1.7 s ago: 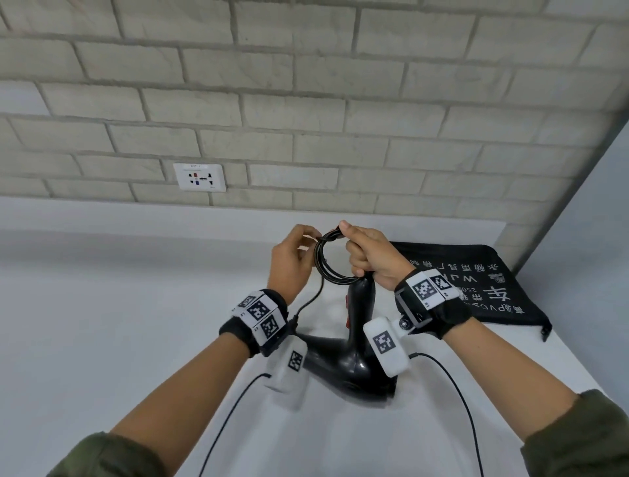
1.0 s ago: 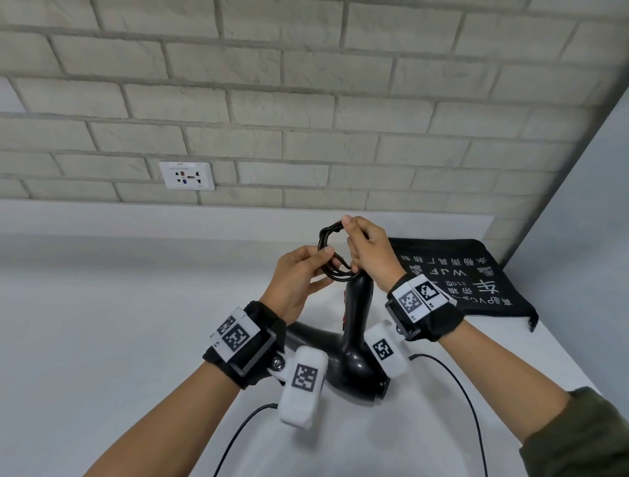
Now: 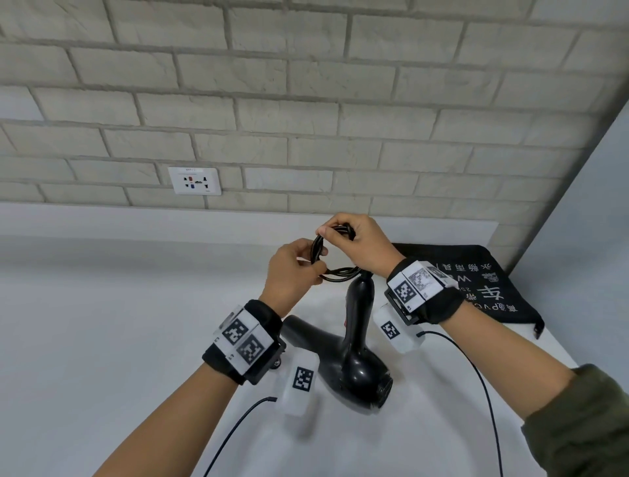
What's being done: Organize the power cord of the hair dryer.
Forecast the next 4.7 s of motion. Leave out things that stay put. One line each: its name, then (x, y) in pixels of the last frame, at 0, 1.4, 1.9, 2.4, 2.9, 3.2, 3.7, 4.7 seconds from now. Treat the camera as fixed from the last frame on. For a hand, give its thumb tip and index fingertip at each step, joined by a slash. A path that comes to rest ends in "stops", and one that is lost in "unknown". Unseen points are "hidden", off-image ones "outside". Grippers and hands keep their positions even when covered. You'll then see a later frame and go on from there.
left hand: (323, 261)/(327, 250) (312, 238)/(321, 248) (296, 222)/(297, 230) (298, 218)/(298, 223) (287, 251)/(285, 251) (284, 270)/(286, 273) (308, 245)/(313, 246) (336, 269)/(340, 266)
right hand: (320, 228)/(317, 234) (318, 229)/(311, 231) (324, 229)/(319, 237) (327, 225)/(341, 247) (335, 219)/(332, 241) (343, 217)/(339, 239) (347, 215)/(342, 235) (336, 220)/(333, 235)

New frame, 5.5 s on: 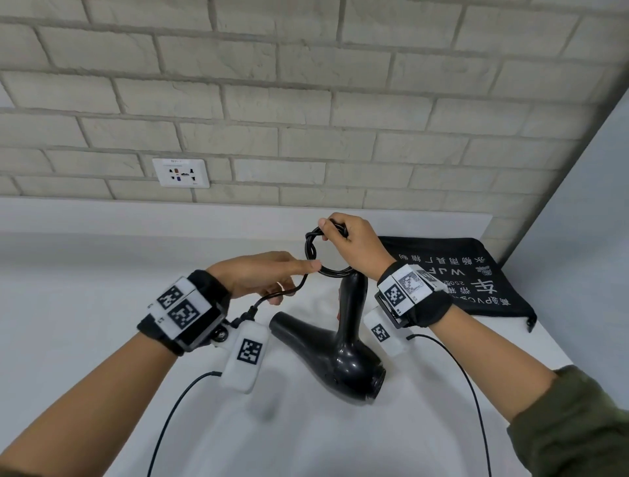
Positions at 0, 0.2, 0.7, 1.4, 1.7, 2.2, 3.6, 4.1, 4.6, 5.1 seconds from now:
black power cord: (324, 253) (326, 253) (332, 250) (333, 248) (340, 250) (331, 248) (326, 245) stops
left hand: (325, 263)/(310, 279) (319, 251)/(314, 252) (318, 223)/(320, 230) (327, 243)/(325, 233) (298, 259)/(306, 268) (303, 244)/(312, 244) (331, 236)/(331, 245) (323, 250)/(330, 254) (299, 262)/(307, 270) (324, 267)/(334, 261)
right hand: (320, 219)/(320, 238) (321, 218)/(323, 237) (331, 212)/(332, 235) (316, 220)/(315, 227) (323, 224)/(329, 239) (321, 216)/(321, 231) (322, 214)/(353, 237) (333, 212)/(345, 234) (339, 213)/(338, 235) (334, 214)/(333, 239)

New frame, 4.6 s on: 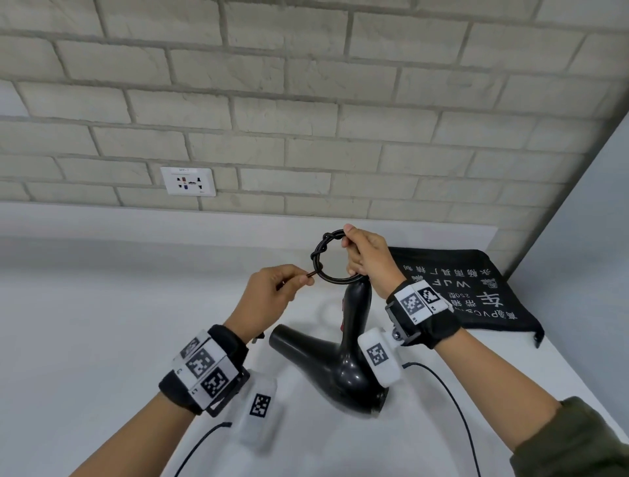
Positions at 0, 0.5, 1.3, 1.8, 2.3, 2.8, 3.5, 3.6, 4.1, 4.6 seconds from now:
black hair dryer: (343, 368) (347, 369) (358, 364) (356, 360) (356, 360) (351, 359) (337, 371) (336, 371) (338, 363) (341, 364)
black power cord: (334, 258) (332, 257) (335, 248) (332, 248) (338, 251) (327, 247) (339, 244) (340, 245) (327, 242) (331, 246)
left hand: (304, 273)/(313, 281) (329, 278)/(339, 272) (326, 251)/(335, 254) (321, 246)/(334, 255) (318, 252)/(333, 254) (310, 250)/(319, 253) (319, 235)/(325, 244) (318, 234)/(320, 243) (311, 240)/(312, 252) (320, 247)/(323, 261)
right hand: (345, 224)/(344, 247) (341, 226)/(339, 251) (343, 238)/(348, 253) (344, 237)/(337, 243) (352, 230)/(343, 238) (374, 240)/(343, 244) (311, 298)/(320, 267) (310, 289)/(322, 266) (335, 264)/(341, 242) (346, 247)/(336, 240)

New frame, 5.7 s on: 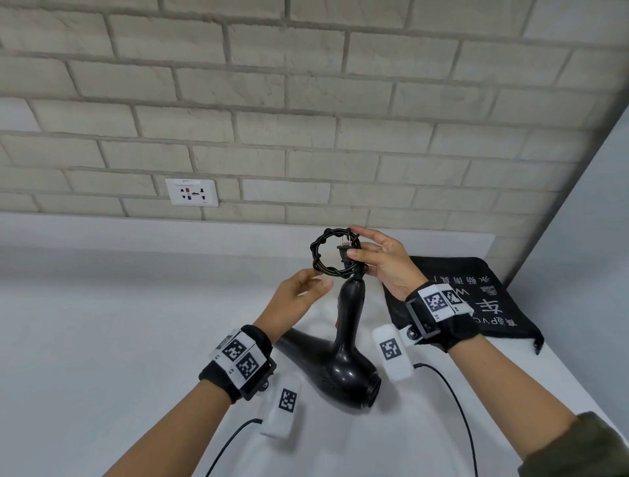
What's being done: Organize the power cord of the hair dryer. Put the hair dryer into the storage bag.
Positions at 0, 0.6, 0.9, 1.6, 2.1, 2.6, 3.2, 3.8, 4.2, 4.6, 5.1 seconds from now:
black hair dryer: (341, 366) (342, 381) (338, 411) (335, 415) stops
black power cord: (337, 253) (322, 263) (308, 304) (312, 318) stops
black storage bag with white lettering: (467, 295) (467, 295) (467, 295) (467, 295) (467, 295) (467, 295) (443, 300) (453, 303) (469, 297) (466, 307) (472, 311)
left hand: (331, 280)/(330, 271) (331, 390)/(316, 373) (325, 408)/(298, 414) (324, 395)/(300, 420) (391, 334)/(369, 349) (510, 324)/(502, 335) (526, 345)/(523, 354) (525, 346)/(526, 341) (416, 307)/(409, 302) (425, 340)/(412, 321) (429, 338)/(426, 338)
right hand: (348, 254)/(347, 228) (330, 264)/(332, 249) (318, 302)/(314, 297) (341, 317)/(345, 306) (469, 349)/(479, 352) (538, 345)/(546, 330) (533, 355)/(512, 338) (534, 357)/(519, 341) (557, 345)/(540, 331) (540, 352)/(540, 345) (553, 336)/(549, 336)

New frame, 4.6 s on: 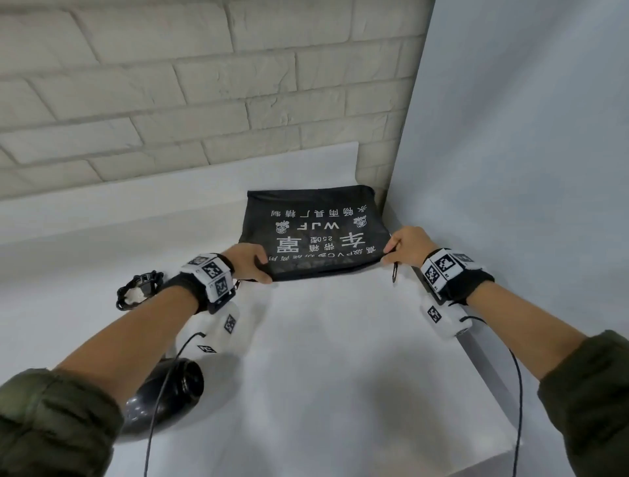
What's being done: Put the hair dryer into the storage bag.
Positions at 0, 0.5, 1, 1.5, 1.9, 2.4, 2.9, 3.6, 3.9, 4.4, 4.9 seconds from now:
black hair dryer: (162, 395) (162, 395) (162, 395) (162, 395) (162, 395) (152, 396) (177, 430) (178, 461) (208, 381) (173, 385) (199, 339)
black power cord: (140, 289) (140, 289) (140, 289) (140, 289) (140, 289) (148, 291) (144, 307) (209, 312) hidden hidden hidden
black storage bag with white lettering: (314, 233) (318, 237) (327, 236) (278, 189) (255, 253) (240, 257) (247, 264) (244, 276) (254, 283) (244, 285) (219, 279)
left hand: (269, 280)/(261, 263) (275, 276)/(271, 277) (260, 219)/(275, 221) (199, 199)/(194, 143) (171, 259)/(182, 240) (140, 309)/(147, 289) (169, 350)/(175, 327) (219, 380)/(232, 348) (226, 313)/(234, 286) (79, 430)/(149, 364) (167, 387)/(166, 357)
right hand: (382, 262)/(385, 254) (391, 244)/(389, 244) (394, 247)/(385, 218) (324, 246)/(332, 187) (257, 303)/(277, 247) (251, 308)/(272, 245) (255, 329)/(271, 265) (265, 350)/(270, 282) (273, 362)/(276, 292) (276, 357)/(281, 294) (264, 361)/(260, 299)

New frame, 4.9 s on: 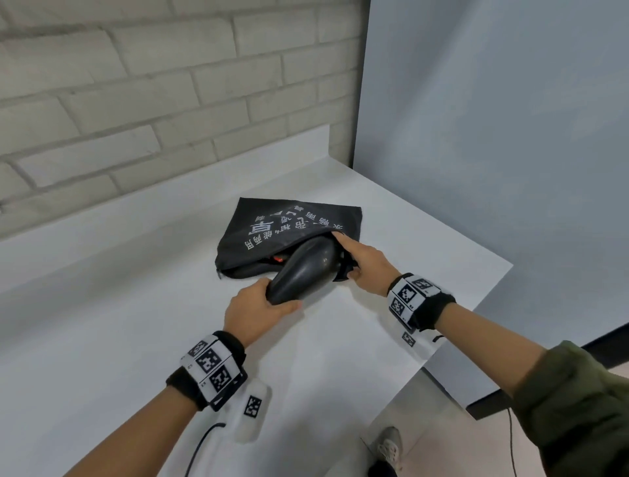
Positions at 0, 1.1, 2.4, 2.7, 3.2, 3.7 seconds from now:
black hair dryer: (305, 269) (334, 264) hidden hidden hidden hidden
left hand: (303, 302)/(281, 292) (338, 269)/(307, 266) (231, 269)/(228, 284) (248, 270)/(244, 281) (251, 270)/(248, 278) (237, 276)/(239, 285)
right hand: (354, 270)/(334, 229) (358, 265)/(338, 230) (235, 280)/(246, 287) (233, 286)/(251, 289) (251, 282)/(255, 291) (380, 240)/(385, 245)

